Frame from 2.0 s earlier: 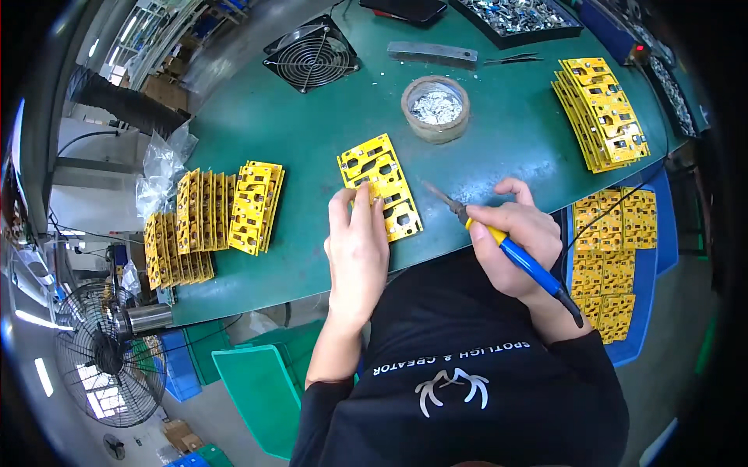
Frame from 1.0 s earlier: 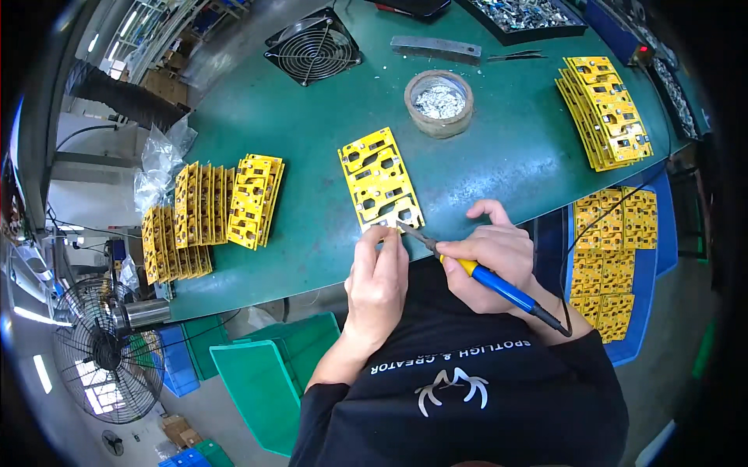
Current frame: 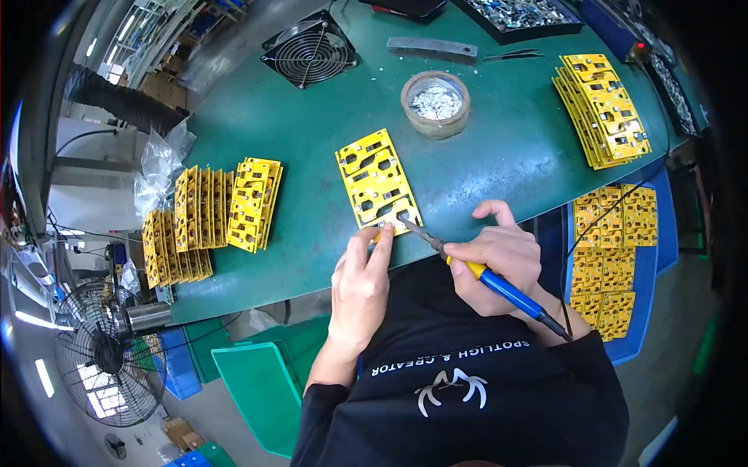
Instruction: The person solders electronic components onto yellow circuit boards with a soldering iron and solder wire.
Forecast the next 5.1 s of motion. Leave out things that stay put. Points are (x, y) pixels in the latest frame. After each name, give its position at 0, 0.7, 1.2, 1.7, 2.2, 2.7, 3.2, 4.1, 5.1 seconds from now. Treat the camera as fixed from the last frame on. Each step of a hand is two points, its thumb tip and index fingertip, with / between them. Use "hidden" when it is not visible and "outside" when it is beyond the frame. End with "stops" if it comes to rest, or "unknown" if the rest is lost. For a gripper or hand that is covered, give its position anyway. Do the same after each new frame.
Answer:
blue and yellow soldering iron: (484, 274) (509, 258) (503, 256) (494, 256) (493, 256) (488, 254) (477, 248) stops
yellow circuit board: (378, 183) (399, 219) (390, 218) stops
left hand: (374, 263)/(386, 225) (383, 206)/(385, 188) (353, 220)/(347, 205) (368, 239)/(361, 229) (388, 226)/(389, 206) (379, 227)/(368, 210) (390, 226)/(387, 218) (391, 223)/(385, 208) (391, 233)/(385, 206)
right hand: (457, 260)/(451, 255) (481, 241)/(478, 228) (476, 239)/(472, 226) (464, 241)/(460, 229) (464, 241)/(460, 229) (460, 240)/(454, 227) (448, 238)/(441, 225) (440, 238)/(435, 227) (442, 240)/(438, 229)

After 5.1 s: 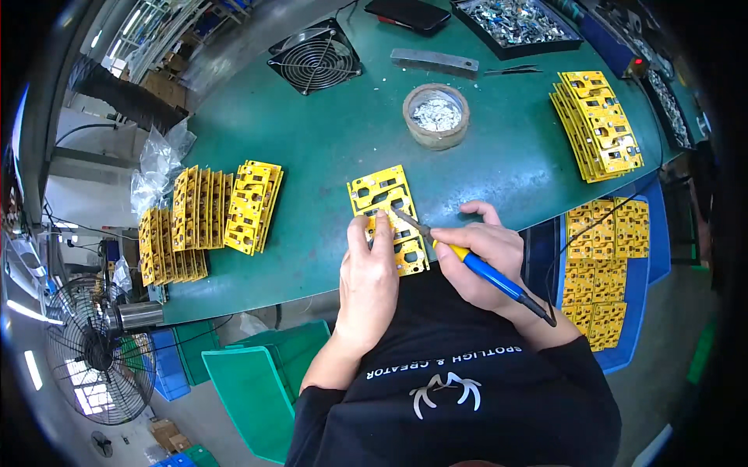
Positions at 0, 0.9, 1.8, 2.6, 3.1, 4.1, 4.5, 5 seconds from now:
blue and yellow soldering iron: (469, 258) (500, 245) (460, 288) (457, 294) (462, 291) (492, 200) (439, 232) (422, 240)
yellow circuit board: (387, 221) (370, 199) (371, 199) (370, 199) (370, 198) (391, 218) stops
left hand: (388, 241)/(383, 214) (366, 240)/(363, 233) (383, 259)/(380, 250) (363, 274)/(375, 237) (362, 276)/(377, 238) (410, 267)/(409, 247) (255, 228)/(239, 220) (254, 233)/(246, 227)
right hand: (438, 248)/(435, 237) (469, 228)/(470, 210) (431, 278)/(430, 269) (431, 282)/(428, 274) (433, 279)/(430, 270) (468, 192)/(468, 169) (407, 273)/(419, 210) (394, 284)/(404, 214)

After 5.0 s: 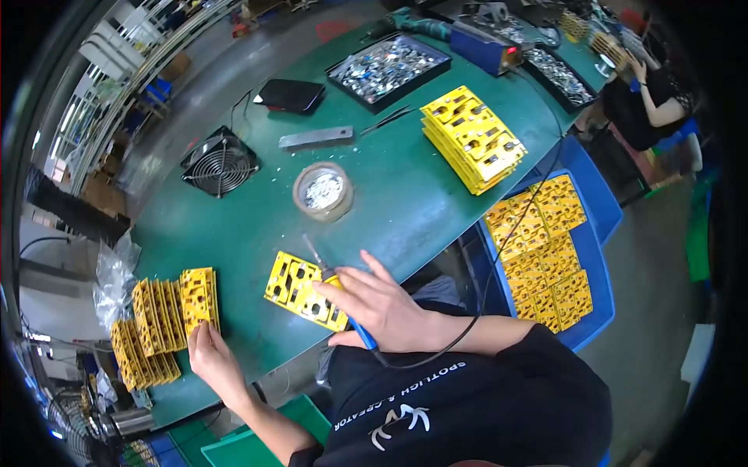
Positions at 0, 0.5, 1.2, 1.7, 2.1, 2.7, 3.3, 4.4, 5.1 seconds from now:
blue and yellow soldering iron: (344, 300) (416, 230) (515, 146) (519, 142) (524, 146) (366, 301) (367, 304) (388, 310) (381, 309)
yellow circuit board: (309, 291) (358, 215) (470, 121) stops
yellow circuit board: (199, 305) (210, 312) (209, 312) (206, 313) (223, 308) (305, 289) (308, 293) stops
left hand: (209, 328)/(202, 323) (223, 333)/(203, 328) (221, 330)/(197, 328) (221, 334)/(198, 334) (243, 336)/(215, 326) (326, 329)/(296, 311) (310, 331)/(301, 325) (310, 300)/(304, 294) (317, 297)/(312, 292)
right hand: (334, 343)/(319, 284) (390, 274)/(396, 200) (477, 165)/(507, 110) (482, 155)/(509, 107) (480, 156)/(512, 108) (348, 310)/(335, 285) (349, 309)/(337, 288) (360, 311)/(352, 298) (353, 311)/(347, 298)

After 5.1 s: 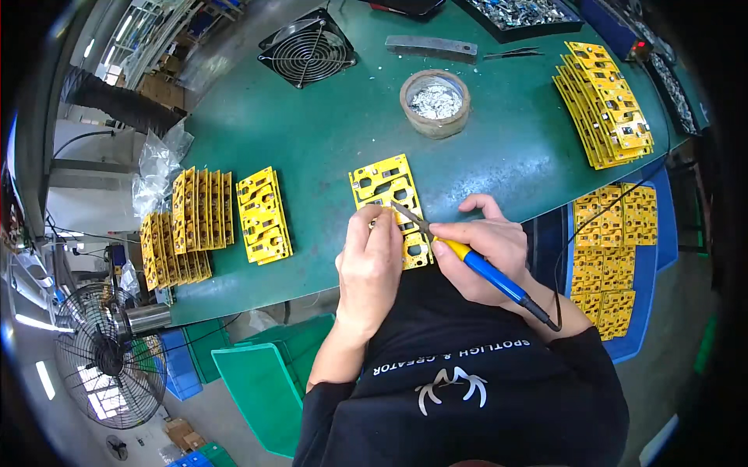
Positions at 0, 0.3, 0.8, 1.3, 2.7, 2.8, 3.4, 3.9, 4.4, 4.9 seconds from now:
blue and yellow soldering iron: (469, 256) (466, 255) (467, 254) (467, 259) (506, 183) (507, 185) (485, 242) (481, 265) (476, 268) (473, 270)
yellow circuit board: (390, 212) (389, 212) (390, 212) (389, 213) (390, 213) (390, 212) (373, 184) stops
left hand: (393, 221)/(390, 213) (392, 221)/(388, 211) (390, 223)/(385, 209) (388, 237)/(386, 207) (405, 272)/(388, 245) (406, 268)/(389, 242) (382, 245)/(372, 234) (386, 246)/(382, 236) stops
right hand: (435, 248)/(435, 232) (433, 247)/(433, 233) (434, 244)/(434, 230) (434, 248)/(434, 237) (478, 167)/(484, 141) (477, 171)/(483, 144) (454, 234)/(456, 206) (452, 251)/(448, 238) (442, 257)/(443, 246) (444, 257)/(442, 249)

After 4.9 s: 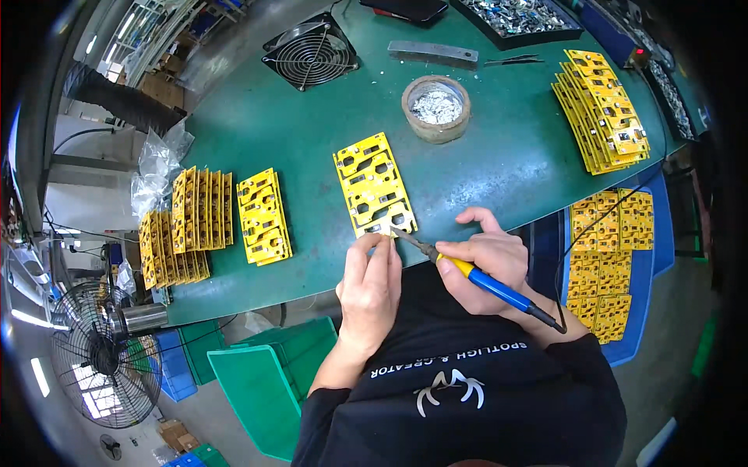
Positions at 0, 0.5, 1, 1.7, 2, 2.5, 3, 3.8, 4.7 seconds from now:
blue and yellow soldering iron: (472, 273) (472, 274) (471, 273) (473, 275) (477, 272) (480, 269) (481, 265) (497, 258) (493, 251)
yellow circuit board: (374, 187) (375, 187) (374, 187) (374, 187) (373, 187) (373, 187) (376, 189) (380, 197) (388, 221)
left hand: (392, 248)/(387, 239) (389, 247)/(385, 233) (386, 248)/(385, 229) (378, 253)/(384, 226) (384, 250)/(383, 230) (382, 248)/(375, 236) (368, 242)/(365, 233) (371, 188)/(372, 172) (368, 239)/(353, 218)
right hand: (444, 260)/(442, 252) (444, 260)/(441, 251) (444, 260)/(441, 251) (441, 263)/(443, 256) (445, 260)/(446, 251) (451, 256)/(447, 245) (448, 253)/(447, 238) (464, 247)/(470, 223) (459, 241)/(463, 218)

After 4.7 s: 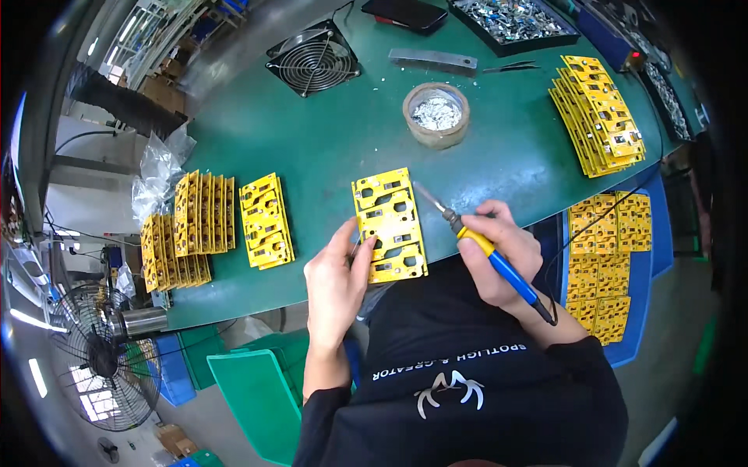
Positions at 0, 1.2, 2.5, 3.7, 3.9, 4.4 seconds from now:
blue and yellow soldering iron: (492, 253) (477, 262) (466, 265) (507, 208) (488, 233) (477, 270)
yellow circuit board: (389, 225) (391, 223) (391, 222) (392, 223) (383, 204) (376, 192)
left hand: (370, 244)/(354, 223) (391, 234)/(387, 228) (393, 233)/(389, 216) (407, 277)/(387, 247) (401, 259)/(384, 235) (380, 250)/(372, 243)
right hand: (459, 244)/(463, 222) (446, 251)/(445, 239) (435, 256)/(441, 244) (477, 192)/(484, 168) (459, 221)/(462, 197) (450, 257)/(446, 246)

